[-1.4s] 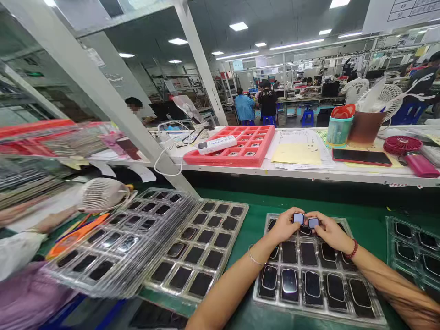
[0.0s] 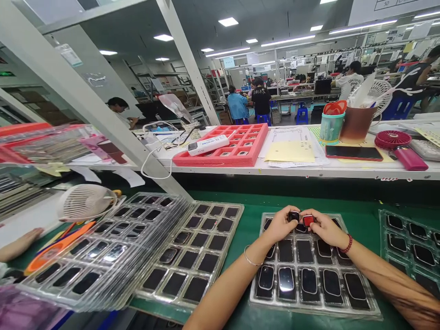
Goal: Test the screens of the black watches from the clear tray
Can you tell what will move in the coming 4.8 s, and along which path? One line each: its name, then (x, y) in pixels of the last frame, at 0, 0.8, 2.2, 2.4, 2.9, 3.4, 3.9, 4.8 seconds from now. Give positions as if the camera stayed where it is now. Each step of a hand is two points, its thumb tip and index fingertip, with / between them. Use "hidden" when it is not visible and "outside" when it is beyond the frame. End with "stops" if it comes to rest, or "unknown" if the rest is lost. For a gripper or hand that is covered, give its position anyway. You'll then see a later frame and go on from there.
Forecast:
right hand: (312, 227)/(301, 218) (309, 221)/(302, 222) (309, 223)/(306, 226) (310, 223)/(306, 226) (310, 225)/(303, 218) (310, 225)/(304, 220) (310, 222)/(305, 210) (311, 225)/(303, 212)

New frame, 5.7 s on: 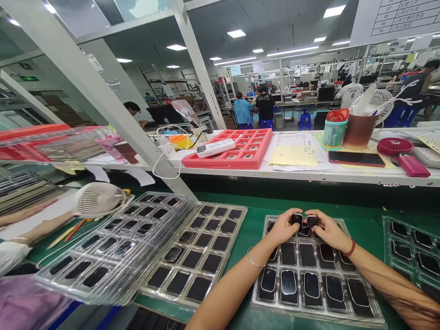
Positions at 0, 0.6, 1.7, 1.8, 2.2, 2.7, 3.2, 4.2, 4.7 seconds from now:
black smartwatch: (297, 219) (291, 207) (298, 218) stops
black smartwatch: (312, 221) (318, 209) (314, 221) stops
left hand: (299, 226)/(303, 212) (286, 201)/(298, 209) (300, 224)/(302, 208) stops
right hand: (314, 228)/(305, 214) (323, 204)/(307, 213) (312, 226)/(306, 217) stops

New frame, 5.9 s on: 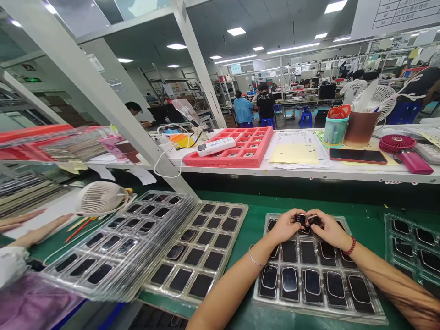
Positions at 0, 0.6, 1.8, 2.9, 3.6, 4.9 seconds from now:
black smartwatch: (300, 219) (299, 220) (303, 222) (303, 219) (297, 219) (290, 250)
black smartwatch: (314, 221) (314, 222) (309, 220) (310, 217) (312, 221) (310, 251)
left hand: (303, 226)/(306, 216) (303, 227)/(306, 215) (306, 224)/(302, 208) (304, 223)/(303, 212) (301, 221)/(303, 213) (293, 240)/(290, 243)
right hand: (312, 226)/(304, 217) (311, 226)/(304, 217) (310, 222)/(307, 213) (312, 220)/(307, 210) (311, 223)/(306, 217) (301, 245)/(301, 241)

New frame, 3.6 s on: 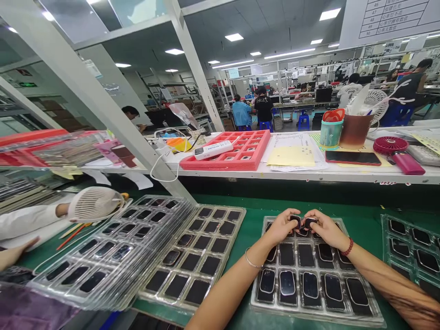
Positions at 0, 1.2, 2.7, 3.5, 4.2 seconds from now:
black smartwatch: (295, 221) (288, 252) hidden hidden hidden
black smartwatch: (310, 223) (311, 254) hidden (301, 261) (301, 261)
black smartwatch: (325, 252) hidden hidden (313, 231) (308, 229)
black smartwatch: (344, 258) hidden hidden (351, 227) (336, 226)
left hand: (299, 224)/(301, 215) (292, 242)/(289, 246) (337, 261)/(329, 245) (319, 236)/(318, 229) (313, 233)/(314, 231)
right hand: (309, 225)/(304, 220) (299, 248)/(300, 244) (342, 250)/(335, 248) (345, 228)/(341, 222) (331, 225)/(330, 219)

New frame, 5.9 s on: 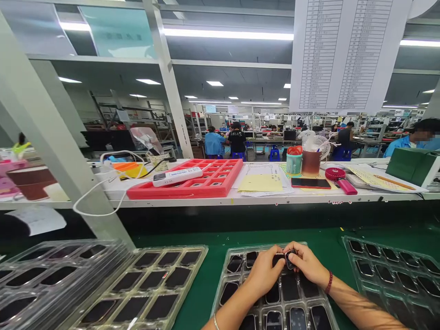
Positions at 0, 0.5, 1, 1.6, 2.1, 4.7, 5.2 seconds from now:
black smartwatch: (290, 259) (290, 260) (296, 242) (360, 201) (380, 215) hidden hidden
right hand: (288, 255)/(284, 255) (286, 255)/(285, 257) (293, 238)/(290, 231) (366, 198)/(382, 179) (384, 216)/(405, 186) unknown

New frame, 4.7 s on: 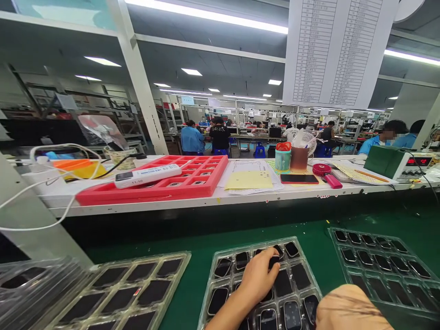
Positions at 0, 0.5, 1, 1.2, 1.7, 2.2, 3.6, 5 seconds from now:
black smartwatch: (274, 261) (273, 261) (274, 262) (273, 263) (265, 249) (263, 242) (267, 248) (264, 247)
black smartwatch: hidden hidden (343, 227) (368, 194) (280, 241) (276, 242) (279, 249) (306, 212)
left hand: (276, 265)/(279, 257) (275, 265)/(279, 257) (276, 265)/(280, 257) (276, 266)/(280, 257) (264, 240)/(268, 242) (264, 247)/(263, 232) (265, 243)/(270, 240) (268, 246)/(268, 241)

